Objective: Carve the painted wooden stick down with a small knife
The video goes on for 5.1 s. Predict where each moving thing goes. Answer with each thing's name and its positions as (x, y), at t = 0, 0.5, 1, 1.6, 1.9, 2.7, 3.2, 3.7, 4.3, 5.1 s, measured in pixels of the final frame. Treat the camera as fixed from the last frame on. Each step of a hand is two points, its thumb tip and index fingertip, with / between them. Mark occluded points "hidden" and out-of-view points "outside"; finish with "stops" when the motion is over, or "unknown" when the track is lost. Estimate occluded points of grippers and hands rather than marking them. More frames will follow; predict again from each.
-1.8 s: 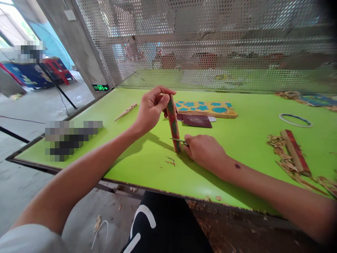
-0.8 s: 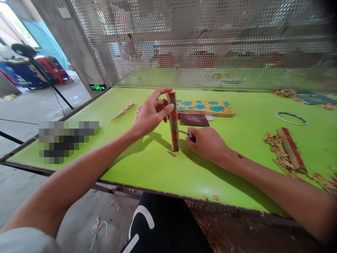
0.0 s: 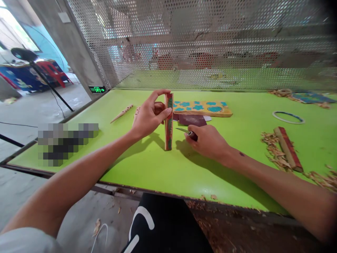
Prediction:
red and teal painted wooden stick: (169, 122) (171, 122) (188, 123) (177, 124) (184, 124) stops
small carving knife: (189, 133) (189, 133) (205, 128) (196, 124) (193, 117) (190, 114) (188, 117) (190, 115) (185, 120) (187, 114)
left hand: (173, 111)/(171, 93) (176, 114)/(173, 96) (179, 133)/(185, 123) (182, 120)/(178, 98) (185, 127)/(194, 94) (185, 123)/(191, 92) (185, 122)/(186, 91) (191, 111)/(192, 92) (181, 95)/(187, 91) (187, 103)/(191, 92)
right hand: (188, 136)/(190, 138) (188, 136)/(191, 140) (196, 125)/(200, 134) (192, 125)/(193, 128) (189, 118)/(191, 121) (189, 115)/(190, 116) (185, 118)/(187, 121) (186, 116)/(187, 119) (185, 122)/(184, 121) (187, 117)/(188, 117)

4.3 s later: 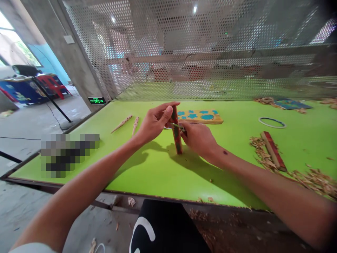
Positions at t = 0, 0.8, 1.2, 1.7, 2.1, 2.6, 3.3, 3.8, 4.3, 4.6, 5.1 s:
small carving knife: (181, 128) (182, 123) (180, 130) (183, 123) (179, 129) (182, 134) (180, 133) (179, 136) (179, 138) (179, 141) (176, 136)
left hand: (175, 108)/(180, 104) (181, 114)/(184, 105) (178, 119)/(177, 103) (178, 108)/(182, 104) (177, 113)/(178, 104) (171, 113)/(173, 104) (177, 114)/(179, 103) (176, 113)/(177, 103) (173, 111)/(174, 104) (171, 111)/(172, 104) (170, 110)/(170, 103)
right hand: (181, 130)/(180, 129) (183, 126)/(184, 126) (184, 133)/(182, 133) (182, 125)/(184, 126) (181, 131)/(182, 131) (183, 139)/(183, 138) (179, 137)/(179, 135) (180, 137)/(181, 137) (177, 140)/(180, 141) (181, 143)/(182, 144) (178, 139)/(180, 138)

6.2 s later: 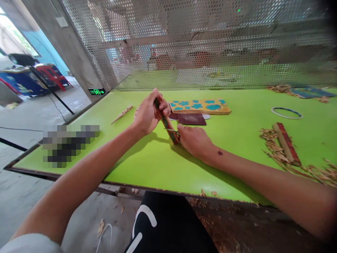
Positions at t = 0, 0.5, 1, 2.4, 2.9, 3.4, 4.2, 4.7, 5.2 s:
red and teal painted wooden stick: (167, 122) (164, 124) (159, 125) stops
small carving knife: (177, 133) (181, 138) (178, 137) (174, 138) (172, 141) (172, 140) (174, 141) (175, 147) (180, 143)
left hand: (158, 85)/(161, 98) (154, 90)/(154, 101) (150, 87)/(148, 101) (148, 90)/(147, 103) (147, 90)/(145, 104) (149, 93)/(145, 104) (148, 94)/(145, 105) (147, 94)/(144, 105) (151, 90)/(147, 102)
right hand: (181, 134)/(181, 134) (187, 138)/(189, 141) (177, 140)/(178, 139) (175, 141)/(177, 139) (176, 146)/(178, 146) (176, 143)/(178, 144) (178, 144)/(180, 145) (181, 150)/(184, 152) (180, 145)/(180, 144)

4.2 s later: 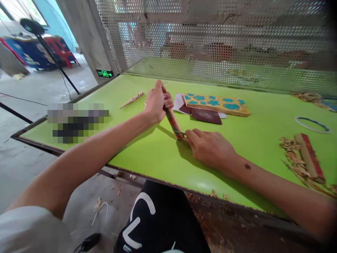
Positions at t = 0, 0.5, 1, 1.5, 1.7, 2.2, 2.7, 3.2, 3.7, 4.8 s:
red and teal painted wooden stick: (171, 115) (170, 117) (171, 115) (168, 115) (168, 117) (167, 116) (170, 114) (176, 111) (178, 112) (184, 112)
small carving knife: (184, 135) (185, 141) (191, 138) (180, 135) (181, 139) (190, 139) (192, 131) (195, 127) (200, 120) (200, 121)
left hand: (166, 79)/(161, 91) (164, 79)/(160, 91) (171, 74)/(165, 88) (165, 81)/(160, 91) (163, 81)/(158, 91) (162, 85)/(158, 93) (162, 76)/(165, 89) (172, 69)/(183, 85) (191, 94)/(188, 93) (202, 120)/(192, 105)
right hand: (189, 139)/(190, 140) (191, 146)/(193, 148) (192, 141)/(190, 140) (184, 140)/(184, 140) (186, 144)/(186, 144) (192, 143)/(196, 144) (193, 134)/(192, 135) (194, 131)/(193, 134) (198, 124)/(198, 130) (198, 124)/(199, 131)

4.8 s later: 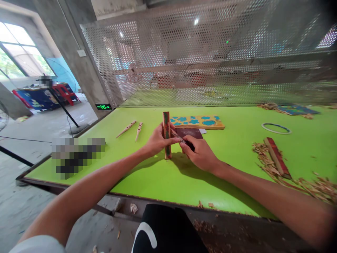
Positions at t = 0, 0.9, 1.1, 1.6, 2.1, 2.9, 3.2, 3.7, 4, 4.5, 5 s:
red and teal painted wooden stick: (167, 135) (165, 136) (163, 136) (164, 136) (171, 134) (171, 134) (176, 133) (168, 127) (160, 130) (163, 134) (163, 134)
small carving knife: (182, 141) (183, 139) (183, 139) (183, 139) (183, 139) (182, 142) (182, 141) (181, 141) (178, 147) (170, 150) (168, 150)
left hand: (182, 140)/(174, 129) (177, 132)/(170, 125) (176, 130)/(168, 123) (173, 127)/(169, 123) (177, 138)/(177, 135) (178, 139)/(178, 137) (178, 147)/(178, 144) (167, 124)/(158, 119) (163, 117)/(156, 107) (168, 122)/(166, 112) (170, 122)/(168, 112)
right hand: (180, 143)/(183, 149) (181, 143)/(182, 147) (181, 143)/(183, 146) (181, 143)/(183, 147) (180, 144)/(183, 148) (180, 145)/(182, 148) (179, 145)/(181, 147) (180, 145)/(179, 144) (179, 151)/(179, 149) (172, 154)/(172, 152) (172, 154)/(172, 154)

